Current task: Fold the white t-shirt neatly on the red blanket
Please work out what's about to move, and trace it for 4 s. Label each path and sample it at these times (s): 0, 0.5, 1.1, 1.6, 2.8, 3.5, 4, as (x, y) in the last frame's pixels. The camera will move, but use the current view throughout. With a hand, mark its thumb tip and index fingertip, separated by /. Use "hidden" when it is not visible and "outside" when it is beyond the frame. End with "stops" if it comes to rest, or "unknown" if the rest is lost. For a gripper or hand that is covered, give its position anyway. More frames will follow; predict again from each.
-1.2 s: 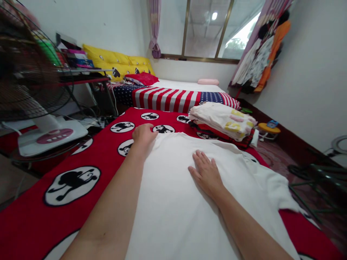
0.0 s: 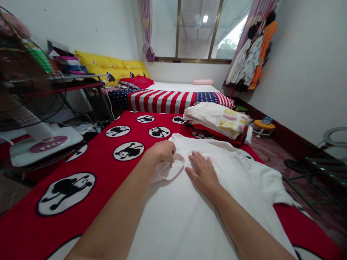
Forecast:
white t-shirt with pink print: (194, 195) (194, 196) (186, 194) (184, 195) (183, 199) (183, 206) (178, 212)
left hand: (171, 160)/(171, 157) (187, 181)/(179, 170) (137, 138)/(137, 136) (120, 139)/(115, 134) (128, 147)/(115, 152) (116, 163)/(110, 165) (96, 250)/(83, 249)

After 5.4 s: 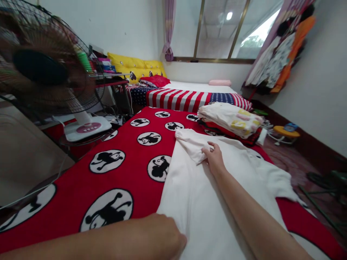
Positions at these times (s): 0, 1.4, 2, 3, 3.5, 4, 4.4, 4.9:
white t-shirt with pink print: (214, 191) (211, 191) (214, 195) (206, 205) (206, 204) (201, 196) (202, 186) (199, 185)
left hand: outside (201, 161)/(193, 145) (205, 168)/(206, 156) (207, 168)/(213, 159) (208, 161)/(211, 160) (198, 147)/(194, 141) (195, 154)/(199, 144) (187, 151)/(193, 141)
right hand: (203, 149)/(206, 141) (214, 151)/(214, 146) (276, 176)/(278, 176) outside unknown

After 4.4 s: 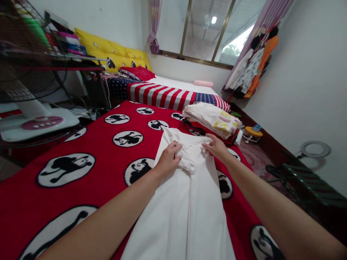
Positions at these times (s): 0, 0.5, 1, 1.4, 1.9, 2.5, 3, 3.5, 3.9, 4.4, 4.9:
white t-shirt with pink print: (185, 189) (183, 188) (183, 197) (183, 207) (183, 211) (188, 157) (188, 155) (187, 189) (182, 189) stops
left hand: (180, 156)/(184, 145) (172, 153)/(177, 142) (186, 160)/(185, 150) (161, 176)/(167, 169) outside (172, 138)/(169, 137) (177, 164)/(179, 159) (163, 166)/(170, 157) (171, 148)/(165, 146) (203, 195)/(211, 173) (199, 209)/(210, 180)
right hand: (204, 144)/(204, 138) (196, 142)/(197, 139) (187, 158)/(189, 147) (215, 210)/(203, 194) outside (216, 152)/(219, 150) (204, 165)/(205, 152) (218, 193)/(207, 184) (212, 165)/(218, 173) (213, 157)/(217, 158) (223, 152)/(224, 153)

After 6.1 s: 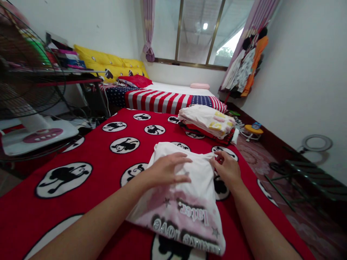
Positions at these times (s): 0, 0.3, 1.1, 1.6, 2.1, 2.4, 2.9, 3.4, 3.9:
white t-shirt with pink print: (179, 194) (179, 195) (180, 187) (181, 154) (196, 164) (191, 170) (191, 169) (190, 172) (182, 145)
left hand: (186, 180)/(191, 162) (164, 150)/(160, 147) (159, 147)/(158, 145) (142, 134)/(143, 135) (139, 134)/(141, 136) (150, 139)/(150, 140) (188, 170)/(191, 157) (167, 150)/(166, 143) (158, 149)/(157, 144)
right hand: (211, 159)/(213, 154) (184, 183)/(183, 180) (172, 215)/(160, 193) (176, 140)/(173, 141) (218, 151)/(215, 152) (210, 168)/(210, 160) (216, 171)/(223, 170) (220, 173)/(226, 159) (203, 117)/(202, 104)

